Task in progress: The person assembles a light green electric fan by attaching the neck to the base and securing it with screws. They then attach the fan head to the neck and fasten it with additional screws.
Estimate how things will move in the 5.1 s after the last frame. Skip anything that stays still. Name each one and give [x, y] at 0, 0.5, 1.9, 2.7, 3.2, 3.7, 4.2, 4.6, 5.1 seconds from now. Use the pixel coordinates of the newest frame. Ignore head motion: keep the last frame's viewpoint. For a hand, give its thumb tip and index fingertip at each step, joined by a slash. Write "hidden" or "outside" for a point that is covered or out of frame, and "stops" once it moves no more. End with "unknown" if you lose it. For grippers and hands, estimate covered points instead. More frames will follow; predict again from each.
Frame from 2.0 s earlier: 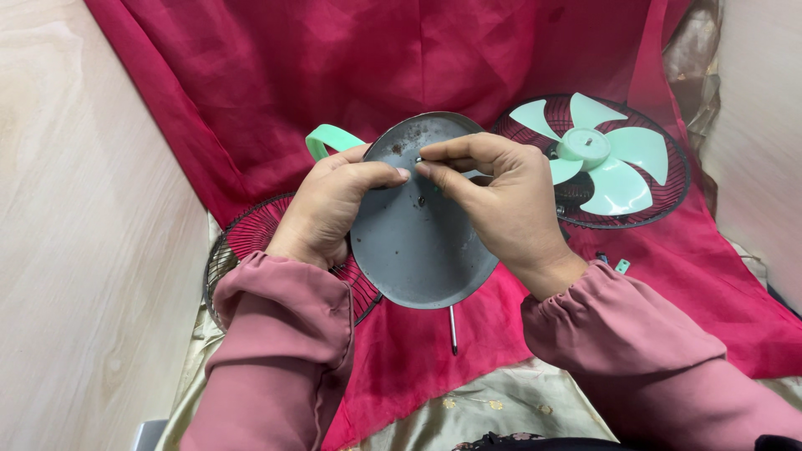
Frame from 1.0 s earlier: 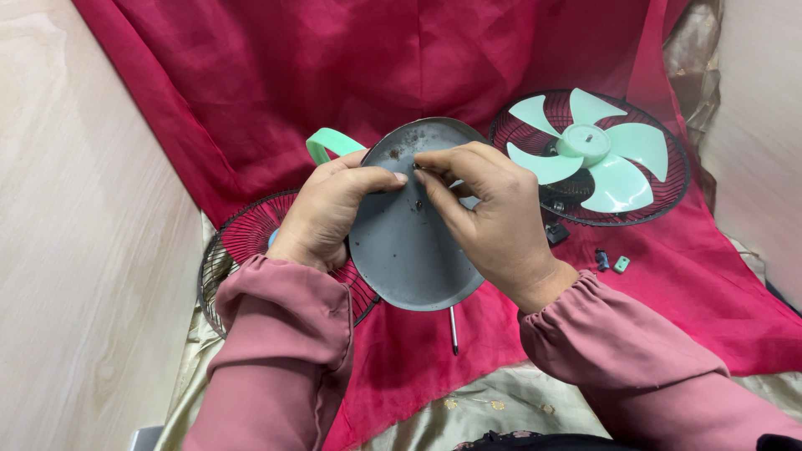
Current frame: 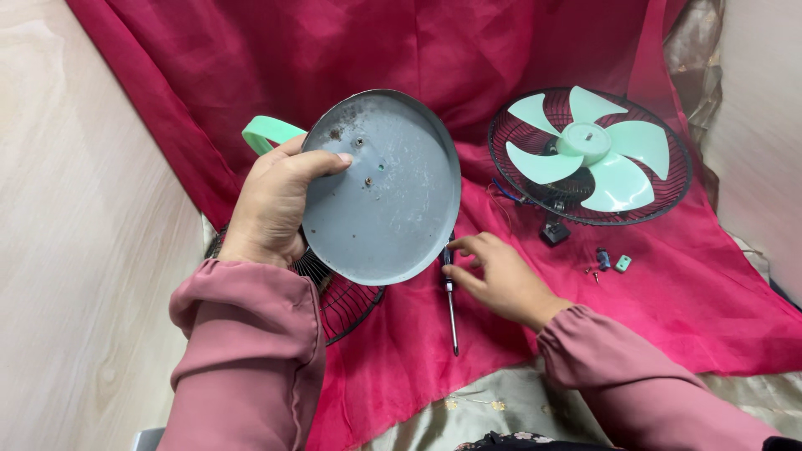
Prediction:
grey round fan base with light green neck: [380, 188] [377, 202] [388, 209] stops
black-handled screwdriver: [449, 283] [462, 284] [527, 150] [508, 163] [487, 172] [484, 172] [483, 166] [476, 160] [476, 172]
small metal screw: [360, 143] [357, 156] [374, 166] [376, 168] stops
left hand: [341, 156]/[352, 142] [340, 171]/[353, 153] [357, 177]/[368, 161] [359, 178]/[371, 162] stops
right hand: [448, 273]/[452, 250] [438, 258]/[456, 253] [555, 144]/[732, 63] [519, 172]/[597, 133] [492, 189]/[550, 137] [491, 199]/[596, 84] [531, 189]/[595, 97] [537, 188]/[553, 120] [500, 206]/[532, 129]

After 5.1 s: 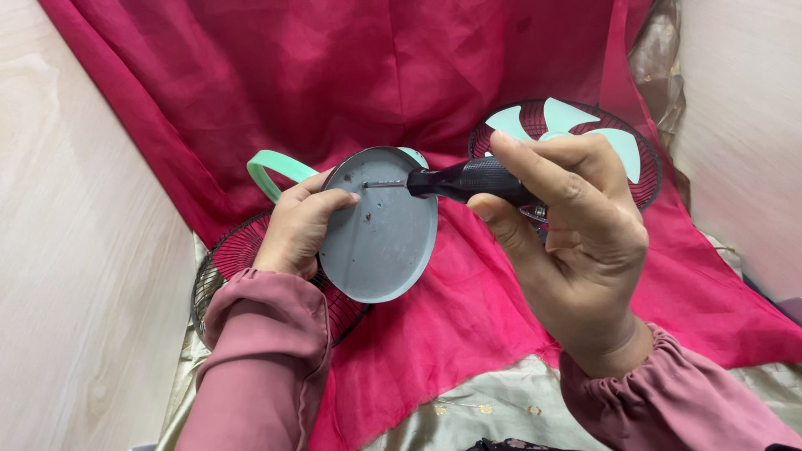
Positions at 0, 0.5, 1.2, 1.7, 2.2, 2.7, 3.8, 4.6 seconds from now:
black-handled screwdriver: [452, 182] [456, 180] [472, 170] [465, 182] [468, 186] [463, 190] [444, 179] [448, 186]
right hand: [478, 213]/[502, 141] [473, 203]/[519, 111] [517, 197]/[611, 92] [513, 214]/[573, 117] [519, 220]/[572, 128] [516, 221]/[564, 129] [472, 198]/[514, 108] [477, 201]/[506, 115]

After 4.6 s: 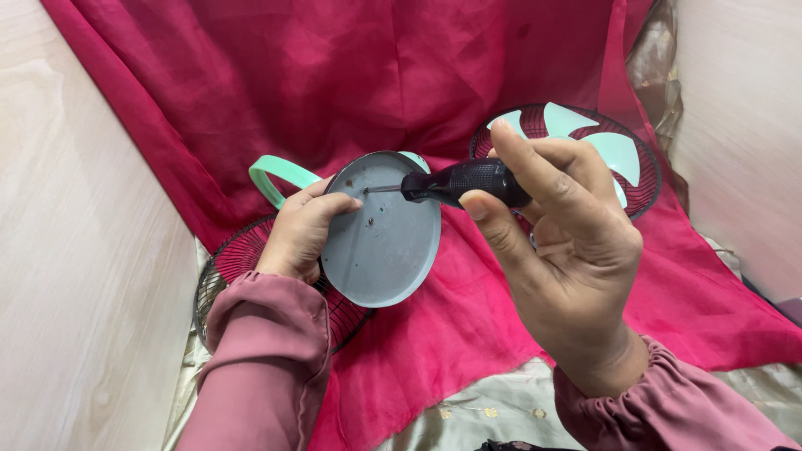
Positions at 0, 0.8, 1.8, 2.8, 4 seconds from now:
black-handled screwdriver: [449, 185] [447, 182] [452, 177] [447, 181] [552, 327]
right hand: [477, 200]/[503, 118] [467, 195]/[496, 119] [498, 194]/[543, 109] [471, 200]/[518, 104] [541, 263]/[551, 262]

